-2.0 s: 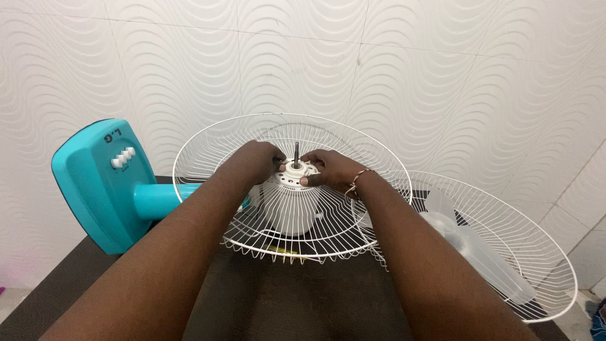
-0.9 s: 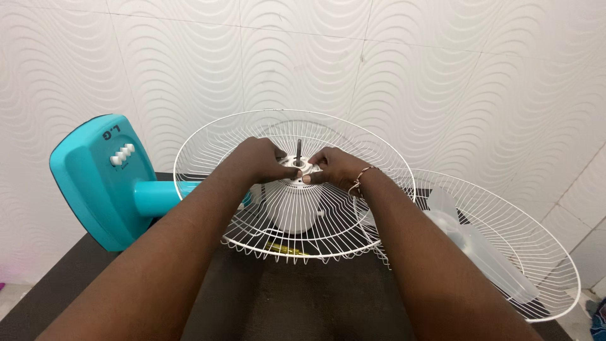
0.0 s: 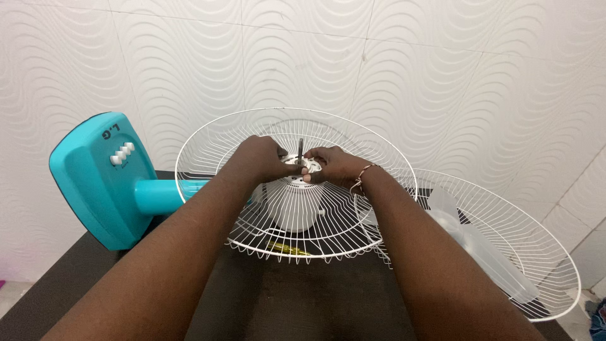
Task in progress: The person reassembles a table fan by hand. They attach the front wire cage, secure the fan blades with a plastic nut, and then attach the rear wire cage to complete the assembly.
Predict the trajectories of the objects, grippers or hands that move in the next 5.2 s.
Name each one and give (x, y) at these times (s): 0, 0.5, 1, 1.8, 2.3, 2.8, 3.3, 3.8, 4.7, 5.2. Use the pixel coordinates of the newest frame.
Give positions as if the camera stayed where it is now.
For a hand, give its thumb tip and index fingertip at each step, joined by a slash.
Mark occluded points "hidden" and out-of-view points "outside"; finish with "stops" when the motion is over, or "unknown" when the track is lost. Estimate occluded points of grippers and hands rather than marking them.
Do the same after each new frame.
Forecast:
left hand: (304, 173)/(278, 162) (286, 168)/(284, 156) (300, 172)/(278, 159) (288, 172)/(283, 158) (292, 175)/(283, 158) (307, 176)/(276, 172) (292, 178)/(282, 159) (285, 170)/(282, 163) (290, 177)/(282, 164) (283, 168)/(282, 165)
right hand: (301, 181)/(303, 163) (303, 181)/(308, 174) (298, 185)/(302, 160) (300, 188)/(313, 171) (301, 186)/(302, 151) (294, 194)/(305, 156) (296, 193)/(314, 172) (301, 190)/(308, 167) (299, 188)/(313, 169) (307, 183)/(312, 177)

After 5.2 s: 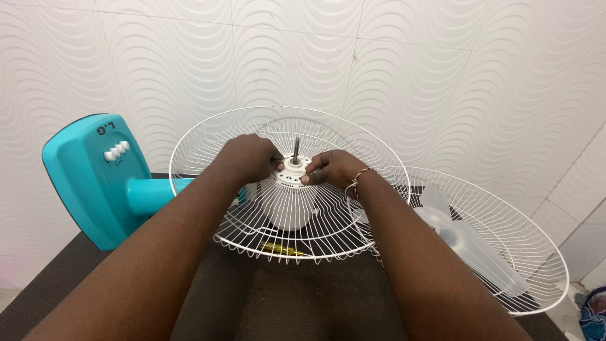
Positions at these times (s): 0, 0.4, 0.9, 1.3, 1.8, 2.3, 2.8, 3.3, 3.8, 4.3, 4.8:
left hand: (279, 167)/(277, 165) (274, 166)/(273, 164) (276, 163)/(276, 159) (279, 164)/(278, 159) (298, 176)/(266, 170) (303, 177)/(269, 170) (289, 182)/(273, 164) (287, 177)/(276, 164) (283, 181)/(269, 175) (326, 167)/(311, 151) (419, 185)/(404, 169)
right hand: (302, 182)/(308, 176) (297, 186)/(298, 153) (299, 186)/(296, 153) (298, 185)/(302, 157) (296, 185)/(300, 159) (297, 186)/(302, 157) (296, 183)/(307, 166) (297, 184)/(308, 165) (299, 189)/(312, 181) (329, 174)/(334, 144) (415, 180)/(422, 156)

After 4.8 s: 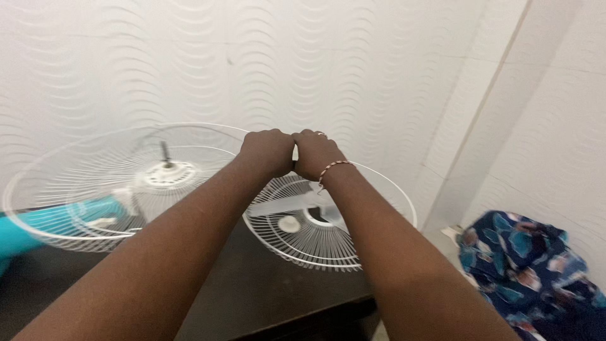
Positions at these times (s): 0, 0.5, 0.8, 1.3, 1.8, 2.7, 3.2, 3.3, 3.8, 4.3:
translucent three-blade fan rotor: (327, 199) (327, 199) (335, 201) (334, 197) (353, 184) (402, 147) (350, 133) (330, 129) (203, 137) (169, 144)
left hand: (294, 171)/(281, 159) (333, 201)/(329, 195) (331, 219)/(326, 195) (316, 209)/(318, 189) (322, 192)/(323, 191) (368, 161)/(383, 136) (318, 133)/(334, 110) (300, 126)/(314, 107) (171, 147)/(195, 125) (151, 150)/(162, 140)
right hand: (290, 167)/(295, 145) (335, 203)/(336, 183) (332, 224)/(339, 197) (330, 224)/(341, 195) (352, 203)/(361, 177) (384, 165)/(406, 143) (335, 152)/(349, 126) (319, 148)/(332, 120) (216, 158)/(219, 129) (182, 160)/(197, 149)

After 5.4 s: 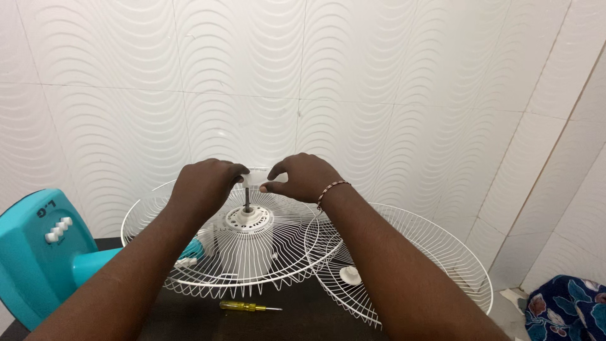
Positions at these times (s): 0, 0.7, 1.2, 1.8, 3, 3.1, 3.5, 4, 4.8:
translucent three-blade fan rotor: (252, 180) (247, 183) (243, 186) (239, 182) (248, 197) (248, 197) (247, 200) (247, 198) (246, 195)
left hand: (238, 181)/(244, 174) (235, 183)/(240, 178) (216, 189)/(231, 177) (213, 183)/(226, 170) (233, 219)/(237, 194) (235, 221)/(240, 195) (250, 216)/(241, 196) (215, 211)/(216, 206) (221, 242)/(222, 221)
right hand: (261, 193)/(277, 183) (253, 185)/(277, 186) (261, 199)/(244, 194) (252, 197)/(247, 192) (265, 200)/(255, 189) (272, 202)/(251, 190) (269, 205)/(253, 189) (271, 201)/(255, 188) (216, 216)/(255, 178)

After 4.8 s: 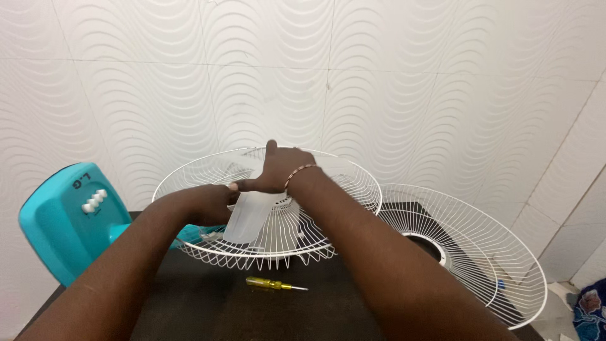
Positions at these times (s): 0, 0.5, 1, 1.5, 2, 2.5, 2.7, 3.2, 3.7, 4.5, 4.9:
left hand: (242, 220)/(243, 199) (249, 227)/(249, 201) (249, 225)/(248, 202) (249, 224)/(250, 201) (252, 224)/(254, 208) (262, 166)/(261, 162) (256, 170)/(257, 163) (253, 170)/(260, 162) (254, 167)/(259, 160) (254, 166)/(258, 161) (286, 170)/(281, 155)
right hand: (236, 194)/(276, 156) (253, 196)/(274, 166) (275, 197)/(265, 163) (276, 170)/(266, 163) (262, 166)/(269, 161) (265, 168)/(271, 162) (265, 169)/(270, 161) (267, 170)/(270, 161) (271, 183)/(269, 164) (279, 193)/(280, 176) (337, 167)/(337, 161)

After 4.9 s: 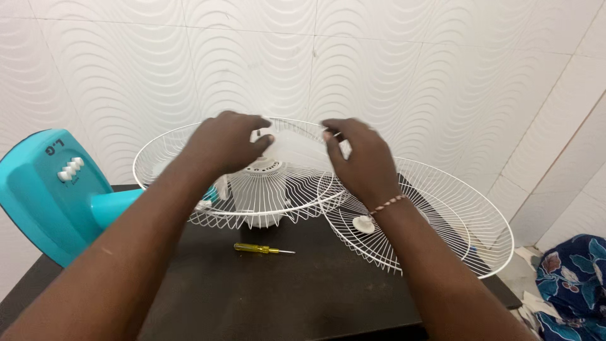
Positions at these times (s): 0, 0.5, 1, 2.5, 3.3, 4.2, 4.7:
white plastic blade cap nut: (364, 224) (364, 222) (363, 220) (393, 233) (296, 133) (259, 122) (263, 133)
left hand: (272, 140)/(267, 127) (411, 198)/(421, 175) (373, 244)/(364, 227) (396, 232)/(391, 221) (297, 128)/(288, 125) (255, 128)/(246, 126) (259, 149)/(248, 139)
right hand: (323, 135)/(323, 130) (375, 194)/(387, 167) (374, 240)/(368, 223) (373, 239)/(372, 230) (386, 192)/(389, 200) (250, 126)/(255, 120) (263, 129)/(264, 125)

